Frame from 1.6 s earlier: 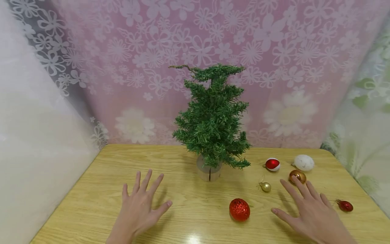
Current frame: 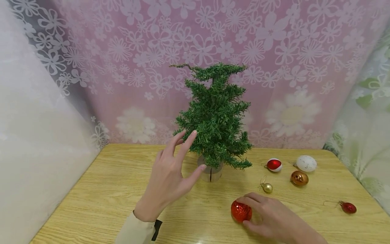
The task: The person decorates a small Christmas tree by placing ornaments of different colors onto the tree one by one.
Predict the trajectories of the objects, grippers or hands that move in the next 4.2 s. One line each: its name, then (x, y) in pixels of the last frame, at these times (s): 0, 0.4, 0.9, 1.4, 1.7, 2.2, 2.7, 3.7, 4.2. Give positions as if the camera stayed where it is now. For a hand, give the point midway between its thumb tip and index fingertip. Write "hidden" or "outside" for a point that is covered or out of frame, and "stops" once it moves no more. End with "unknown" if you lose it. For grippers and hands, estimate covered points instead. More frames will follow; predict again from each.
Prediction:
large red textured ball ornament: (241, 211) (244, 209) (248, 209) (255, 207) (258, 203) (260, 196) (263, 192) (263, 171) (257, 171)
left hand: (204, 149) (209, 138) (224, 142) (223, 148) (221, 149) (219, 151) (218, 152) (219, 150) (221, 166)
right hand: (243, 213) (246, 210) (246, 212) (253, 209) (257, 204) (264, 196) (271, 188) (273, 167) (267, 166)

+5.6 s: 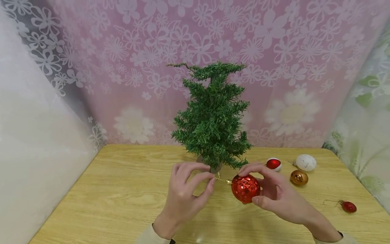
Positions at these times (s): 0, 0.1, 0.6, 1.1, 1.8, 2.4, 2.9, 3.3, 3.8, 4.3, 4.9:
large red textured ball ornament: (246, 188) (246, 190) (246, 193) (244, 194) (224, 191) (222, 179) (218, 172) stops
left hand: (218, 177) (218, 178) (220, 181) (222, 183) (217, 176) (218, 162) (216, 153) (217, 150) (217, 161) (217, 160) (192, 136)
right hand: (249, 184) (248, 186) (238, 190) (231, 190) (233, 183) (233, 167) (228, 155) (227, 153) (229, 164) (232, 166) (277, 166)

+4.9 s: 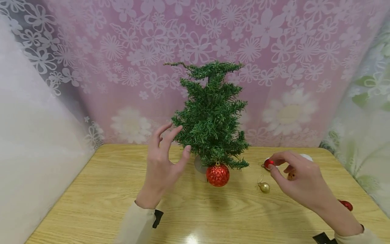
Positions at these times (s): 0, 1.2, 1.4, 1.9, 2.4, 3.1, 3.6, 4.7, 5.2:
large red textured ball ornament: (218, 175) (226, 174) (228, 173) (244, 163) (245, 161) (200, 181) (184, 177) (170, 165) (170, 165)
shiny copper-orange ball ornament: (293, 176) (297, 177) (298, 177) (298, 179) (299, 179) (293, 171) (286, 165) (282, 167) (274, 169)
small green Christmas tree: (211, 122) (210, 122) (210, 121) (209, 121) (209, 121) (203, 123) stops
left hand: (190, 136) (194, 148) (196, 149) (210, 156) (208, 156) (174, 143) (170, 134) (170, 126) (176, 156)
right hand: (274, 166) (294, 179) (295, 180) (297, 181) (298, 181) (294, 173) (292, 167) (292, 169) (284, 170)

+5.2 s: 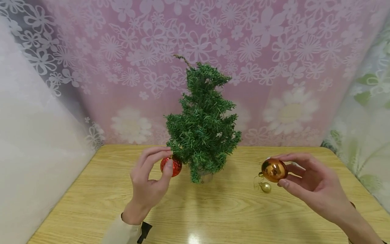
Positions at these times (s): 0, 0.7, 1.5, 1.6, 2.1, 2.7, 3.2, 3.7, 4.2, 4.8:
shiny copper-orange ball ornament: (274, 170) (255, 180) (243, 185) (246, 185) (246, 193) (245, 195) (227, 193) (222, 175) (221, 161) (219, 150)
left hand: (176, 156) (222, 188) (224, 189) (222, 187) (216, 182) (220, 185) (218, 181) (213, 159) (213, 146) (214, 135)
right hand: (285, 171) (265, 180) (252, 183) (254, 184) (246, 191) (232, 192) (234, 179) (233, 158) (232, 144) (233, 131)

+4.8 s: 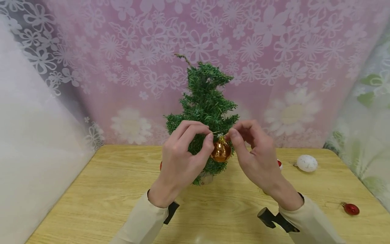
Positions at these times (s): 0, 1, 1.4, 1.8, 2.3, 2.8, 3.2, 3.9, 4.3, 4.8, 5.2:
large red textured ball ornament: (161, 166) (161, 166) (161, 166) (161, 166) (161, 166) (161, 166) (168, 163) (158, 152) (157, 146) (157, 142) (158, 136)
shiny copper-orange ball ornament: (221, 151) (218, 149) (220, 150) (220, 150) (220, 150) (220, 150) (211, 151) (193, 152) (184, 150) (177, 148) (174, 147)
small gold ball ornament: hidden (266, 189) (266, 189) (266, 189) (266, 189) (268, 188) (270, 189) (274, 192) (275, 190) (268, 177) (265, 170)
left hand: (215, 135) (214, 130) (205, 137) (202, 149) (197, 146) (192, 146) (185, 145) (170, 139) (168, 134) (166, 130) (166, 126)
right hand: (234, 132) (227, 129) (241, 139) (266, 154) (271, 170) (266, 191) (268, 194) (273, 196) (273, 193) (270, 183) (269, 178)

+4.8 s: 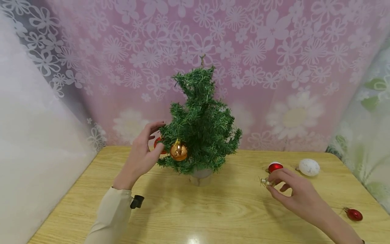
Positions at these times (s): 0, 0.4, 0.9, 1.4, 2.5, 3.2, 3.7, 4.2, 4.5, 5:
large red textured ball ornament: (159, 144) (160, 138) hidden hidden (165, 131) stops
shiny copper-orange ball ornament: (179, 151) (176, 150) (171, 145) stops
small gold ball ornament: (269, 182) (266, 175) (266, 172) (266, 170) (265, 169) (256, 169) (247, 172) (237, 180) (233, 182) (202, 189)
left hand: (168, 132) (168, 129) (169, 125) (172, 123) (167, 128) (182, 160) (209, 174) (220, 176) (222, 182) (216, 181)
right hand: (271, 187) (271, 182) (271, 178) (270, 175) (269, 175) (264, 177) (255, 183) (245, 190) (241, 193) (237, 192)

